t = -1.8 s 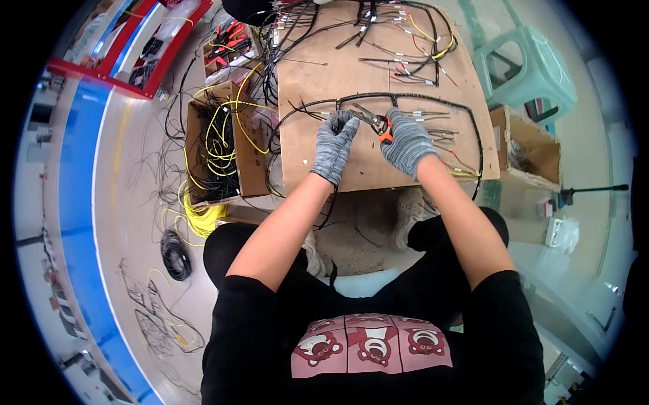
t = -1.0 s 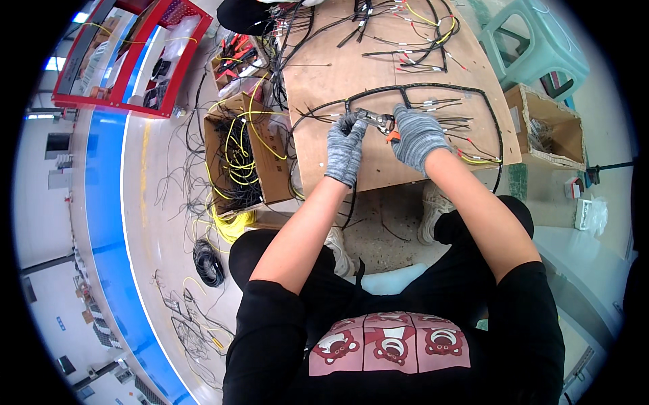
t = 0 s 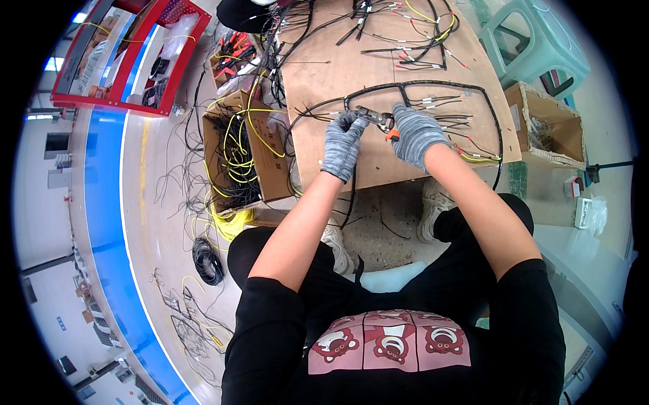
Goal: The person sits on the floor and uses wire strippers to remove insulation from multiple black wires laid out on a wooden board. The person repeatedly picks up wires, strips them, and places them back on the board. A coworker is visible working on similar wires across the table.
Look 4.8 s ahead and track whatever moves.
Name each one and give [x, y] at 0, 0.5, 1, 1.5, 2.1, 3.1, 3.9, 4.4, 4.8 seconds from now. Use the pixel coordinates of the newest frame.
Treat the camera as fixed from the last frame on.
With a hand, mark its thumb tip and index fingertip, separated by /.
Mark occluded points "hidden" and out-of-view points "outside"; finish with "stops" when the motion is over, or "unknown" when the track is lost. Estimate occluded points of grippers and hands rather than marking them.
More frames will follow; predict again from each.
orange-handled wire strippers: [386, 123] [386, 122] [386, 122] [408, 79] [363, 105] [419, 145] [382, 108] [374, 110] [390, 125]
left hand: [365, 119]/[364, 120] [364, 119]/[363, 119] [363, 118]/[362, 116] [367, 116]/[369, 113] [369, 120]/[367, 115] [339, 126]/[335, 121] [370, 123]/[368, 118] [369, 121]/[368, 114] [367, 118]/[365, 113]
right hand: [401, 135]/[404, 121] [400, 136]/[403, 121] [395, 138]/[401, 127] [405, 100]/[408, 84] [374, 112]/[370, 94] [419, 159]/[421, 142] [384, 121]/[385, 100] [380, 116]/[380, 100] [404, 140]/[408, 122]

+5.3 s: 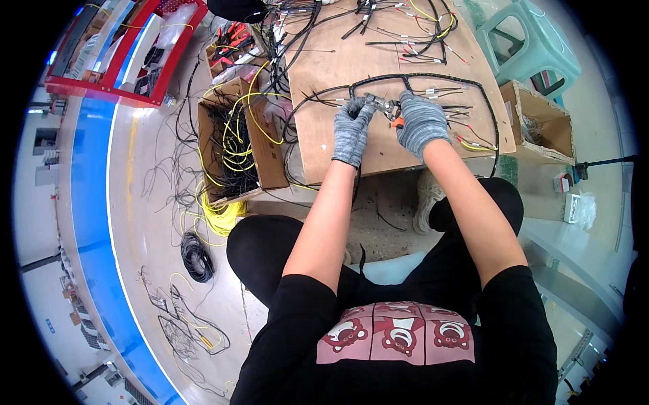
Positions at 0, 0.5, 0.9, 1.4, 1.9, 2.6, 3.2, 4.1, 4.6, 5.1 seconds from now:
orange-handled wire strippers: [392, 111] [395, 112] [395, 111] [396, 110] [459, 68] [365, 103] [421, 109] [387, 121] [404, 103] [411, 94]
left hand: [372, 106]/[370, 101] [373, 105]/[372, 103] [374, 105]/[372, 101] [374, 105]/[373, 101] [365, 102]/[365, 98] [368, 115]/[363, 115] [347, 115]/[337, 102] [355, 117]/[349, 114] [377, 116]/[375, 113] [378, 115]/[377, 110]
right hand: [406, 122]/[409, 107] [402, 125]/[409, 113] [402, 125]/[410, 112] [407, 124]/[411, 113] [442, 70]/[447, 69] [382, 104]/[376, 89] [430, 118]/[426, 92] [397, 134]/[402, 119] [383, 114]/[398, 106] [392, 107]/[401, 98]

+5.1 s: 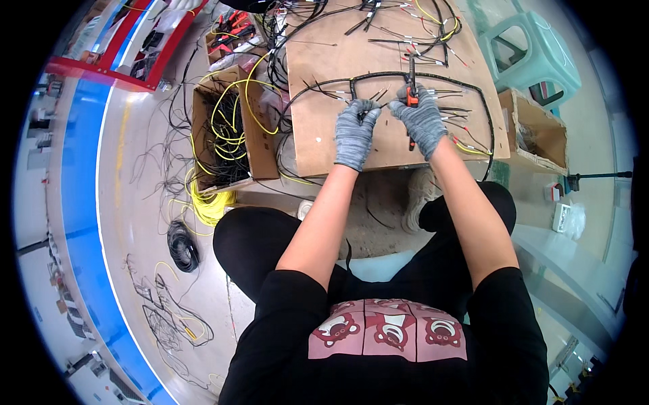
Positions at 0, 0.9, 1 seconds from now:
orange-handled wire strippers: [412, 93] [390, 111] [390, 111]
right hand: [392, 104]/[401, 96] [403, 121]/[408, 110] [403, 120]/[408, 110]

